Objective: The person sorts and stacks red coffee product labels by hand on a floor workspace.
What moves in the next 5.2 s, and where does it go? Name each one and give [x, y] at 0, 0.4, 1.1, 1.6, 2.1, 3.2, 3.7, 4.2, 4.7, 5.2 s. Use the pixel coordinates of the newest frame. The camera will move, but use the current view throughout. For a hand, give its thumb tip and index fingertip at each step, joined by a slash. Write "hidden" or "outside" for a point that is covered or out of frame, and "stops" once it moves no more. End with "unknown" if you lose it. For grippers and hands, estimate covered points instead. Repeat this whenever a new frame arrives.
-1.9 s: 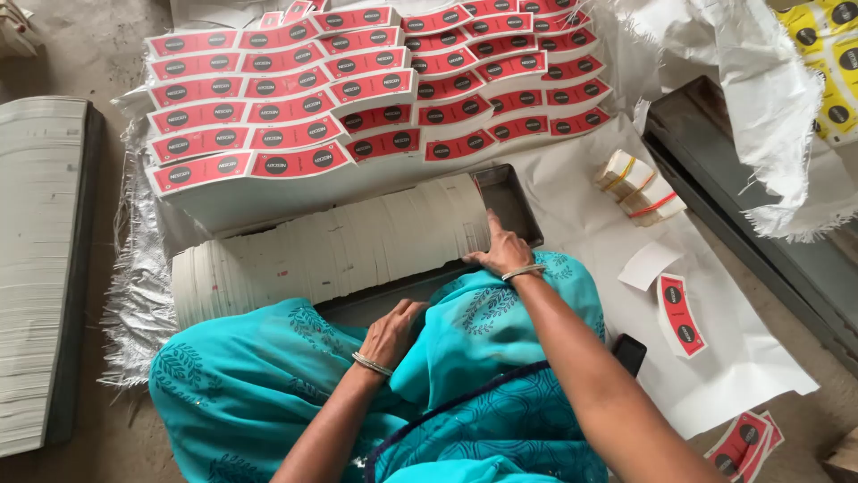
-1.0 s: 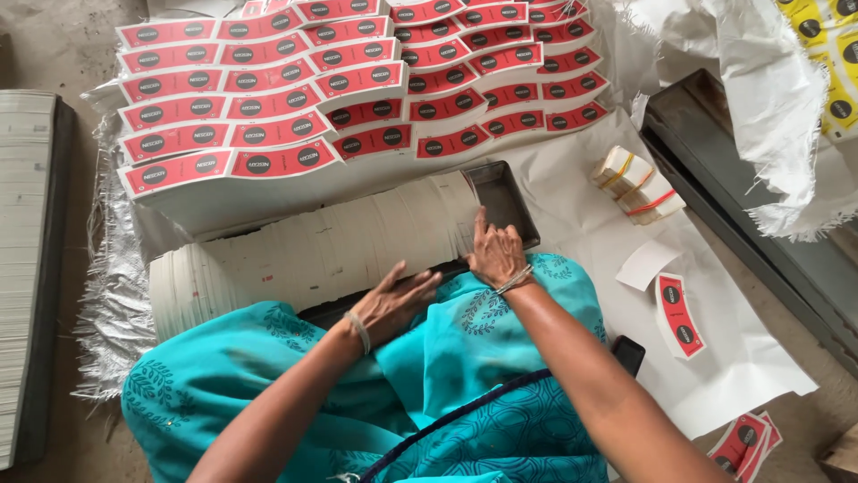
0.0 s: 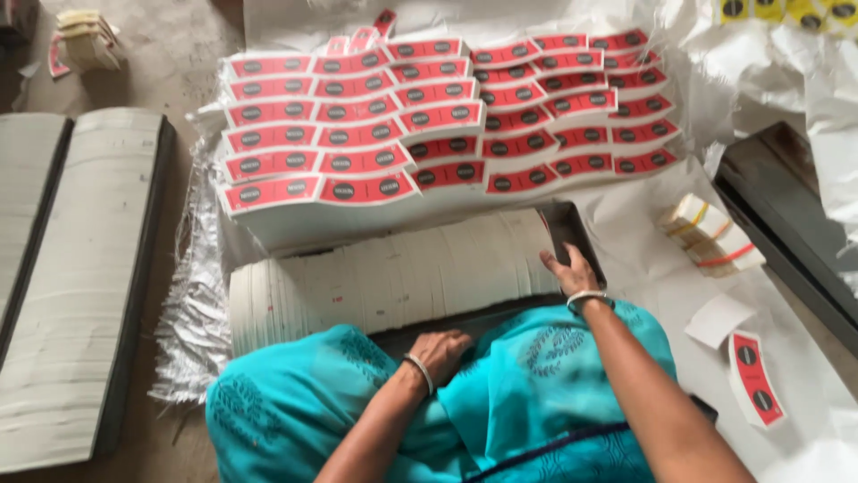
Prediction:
stack of red coffee labels: [319, 192] [319, 192] [318, 183] [305, 181] [301, 181] [391, 254] [459, 349] [358, 385] [442, 401] [355, 373]
left hand: [458, 354]/[468, 346] [441, 293]/[451, 289] [238, 195]/[227, 196] [315, 196]/[273, 160] [339, 213]/[343, 162] [408, 294]/[442, 269] [465, 386]/[495, 367] [369, 338]/[391, 318] [392, 359]/[474, 355] [321, 339]/[375, 319]
right hand: [541, 254]/[568, 241] [544, 255]/[579, 238] [396, 190]/[415, 191] [391, 181]/[410, 192] [366, 180]/[380, 171] [444, 176]/[443, 158] [519, 259]/[521, 249] [683, 289]/[697, 263] [384, 448]/[337, 462] [455, 413]/[419, 413]

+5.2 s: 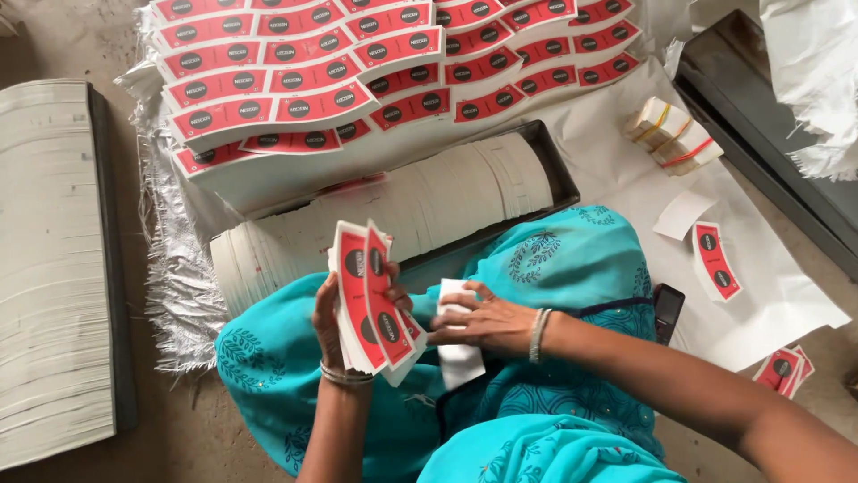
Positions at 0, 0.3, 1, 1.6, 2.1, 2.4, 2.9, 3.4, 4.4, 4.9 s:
stack of red coffee labels: [373, 301] [394, 313] [465, 311] [539, 251] [625, 197] [619, 197] [632, 216] [611, 219] [636, 250] [652, 266]
single red coffee label: [715, 262] [715, 262] [715, 262] [715, 262] [715, 262] [715, 262] [715, 262] [696, 243] hidden hidden
left hand: [327, 280]/[377, 254] [334, 293]/[398, 271] [447, 292]/[457, 270] [531, 290]/[512, 257] [586, 308]/[601, 242] [566, 333]/[585, 279] [557, 330]/[586, 274] [623, 214]/[603, 226] [627, 235]/[635, 241] [643, 237]/[631, 226]
right hand: [466, 334]/[432, 339] [516, 243]/[510, 218] [461, 289]/[460, 266] [550, 261]/[576, 193] [627, 220]/[643, 193] [613, 190]/[614, 189] [645, 219]/[644, 203] [665, 224]/[691, 200] [660, 241]/[626, 222] [669, 239]/[655, 236]

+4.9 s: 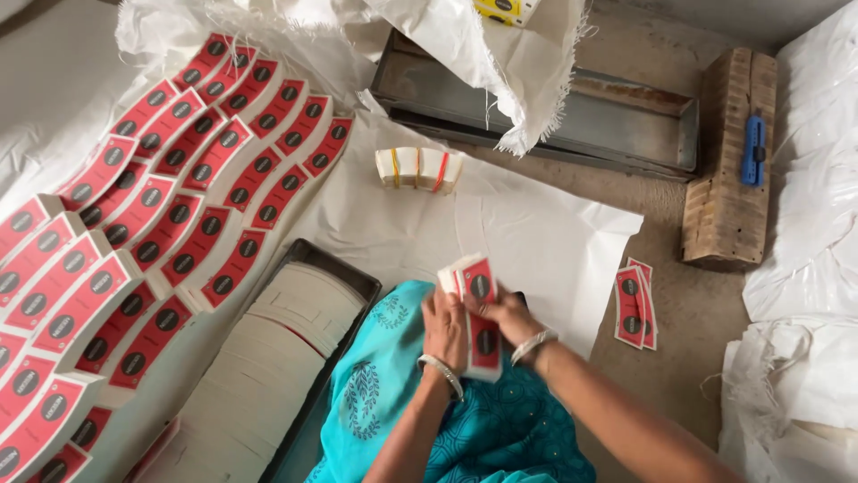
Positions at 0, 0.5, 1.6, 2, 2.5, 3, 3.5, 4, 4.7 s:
stack of red coffee labels: [476, 315] [465, 247] [490, 240] [493, 237] [418, 243] [329, 283] [322, 280] [312, 286] [310, 281]
left hand: [453, 295]/[445, 278] [449, 332]/[432, 294] [373, 291]/[363, 275] [372, 294]/[358, 278] [346, 304]/[334, 304] [347, 322]/[332, 303] [360, 330]/[334, 298] [358, 320]/[333, 292] [350, 317]/[336, 295]
right hand: [466, 298]/[465, 281] [486, 254]/[463, 227] [506, 259]/[494, 227] [509, 254]/[494, 222] [422, 249]/[438, 213] [338, 288]/[345, 261] [360, 296]/[347, 267] [368, 297]/[330, 263] [364, 296]/[338, 265]

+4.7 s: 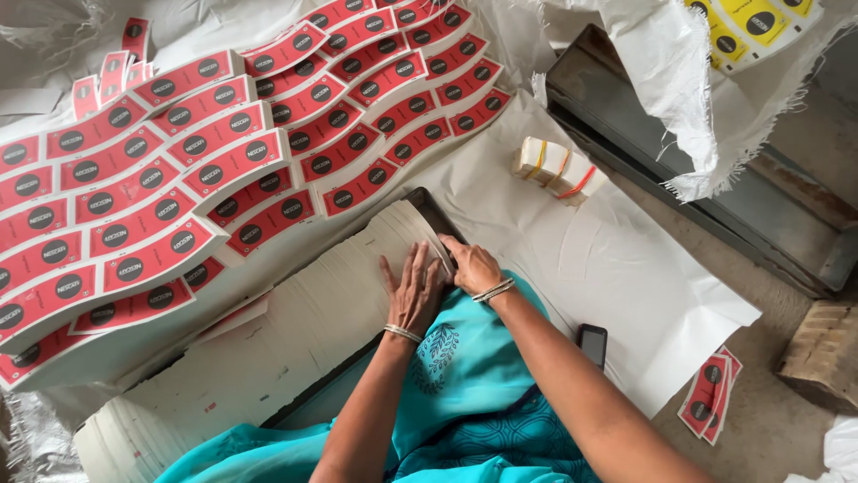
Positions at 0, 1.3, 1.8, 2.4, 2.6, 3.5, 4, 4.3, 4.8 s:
stack of red coffee labels: [422, 237] [429, 256] [429, 256] [429, 256] [429, 256] hidden hidden hidden hidden
single red coffee label: [235, 318] [235, 318] [235, 318] [235, 318] [232, 321] [402, 312] [468, 332] [414, 262] [393, 293]
left hand: [440, 287]/[437, 260] [406, 335]/[425, 305] [421, 325]/[427, 299] [263, 381]/[265, 361] [248, 320]/[249, 309] [398, 312]/[399, 298] [481, 326]/[479, 302] [418, 246]/[418, 244] [386, 282]/[389, 282]
right hand: [457, 273]/[444, 233] [447, 271]/[454, 251] [449, 269]/[461, 253] [450, 260]/[467, 227] [450, 265]/[456, 233] [438, 269]/[444, 234] [445, 252]/[442, 238] [442, 249]/[452, 231] [449, 246]/[460, 227]

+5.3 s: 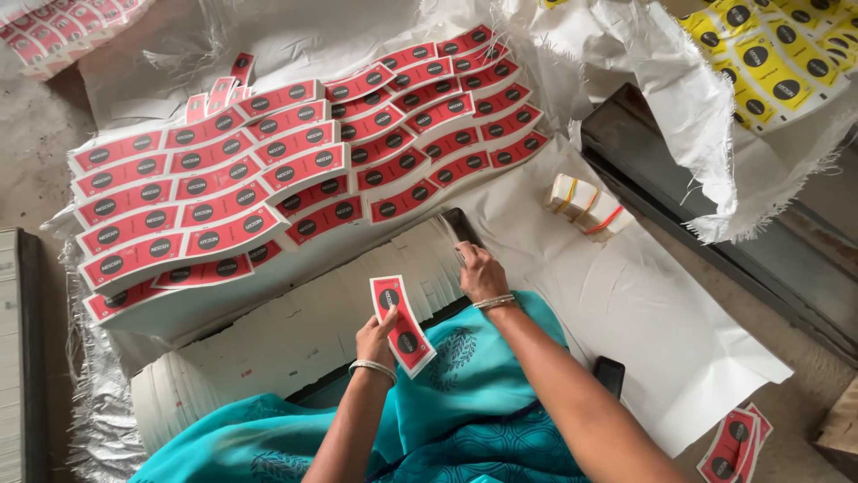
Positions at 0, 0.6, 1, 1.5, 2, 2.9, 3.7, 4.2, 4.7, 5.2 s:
single red coffee label: [399, 323] [392, 329] [392, 326] [402, 320] [560, 283] stops
stack of red label strips: [184, 244] [184, 244] [184, 244] [184, 244] [184, 244] [192, 239] [164, 229] [184, 230] [187, 223] [195, 220]
left hand: [393, 307]/[396, 309] [381, 320]/[386, 317] [380, 317]/[388, 315] [400, 325]/[403, 317] [292, 306]/[291, 296] [146, 266]/[104, 265] [258, 200]/[264, 172] [254, 216]/[262, 177] [237, 220]/[235, 168] [226, 218]/[236, 164]
right hand: [461, 267]/[459, 244] [480, 254]/[491, 239] [478, 264]/[492, 241] [432, 334]/[433, 320] [575, 285]/[586, 284] [272, 218]/[295, 218] [237, 213]/[259, 202] [259, 211]/[277, 206] [211, 236]/[227, 229] [196, 235]/[220, 229]

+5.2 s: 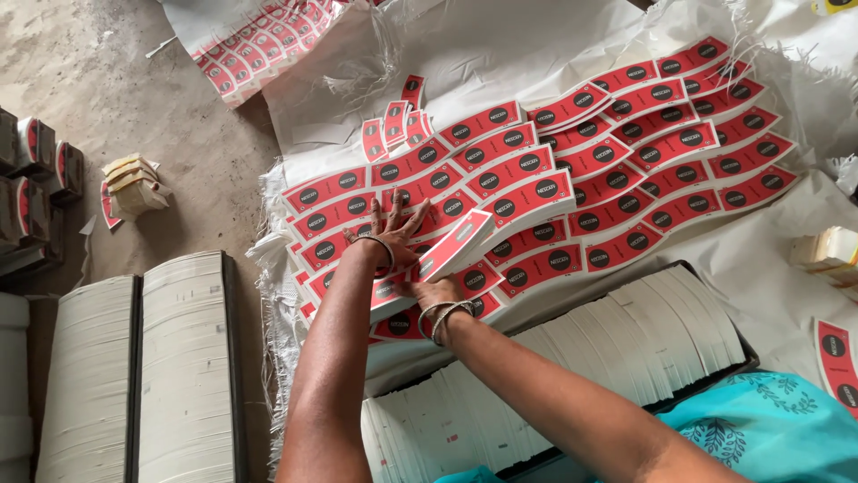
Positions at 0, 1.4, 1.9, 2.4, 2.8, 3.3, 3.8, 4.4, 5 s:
single red coffee label: [839, 369] [839, 369] [839, 369] [839, 369] [839, 369] [839, 369] [839, 369] [832, 354] outside
stack of red label strips: [412, 279] [531, 339] [637, 383] outside outside outside outside outside outside
stack of red label sheets: [422, 208] [411, 212] [407, 222] [395, 223] stops
left hand: [418, 264]/[428, 202] [448, 248]/[440, 210] [497, 298]/[500, 269] outside outside outside outside outside [752, 450]/[731, 423]
right hand: [395, 287]/[409, 275] [469, 366]/[476, 341] [611, 394]/[602, 362] [770, 456]/[714, 413] [751, 473]/[719, 458] outside outside [808, 396]/[848, 363] outside

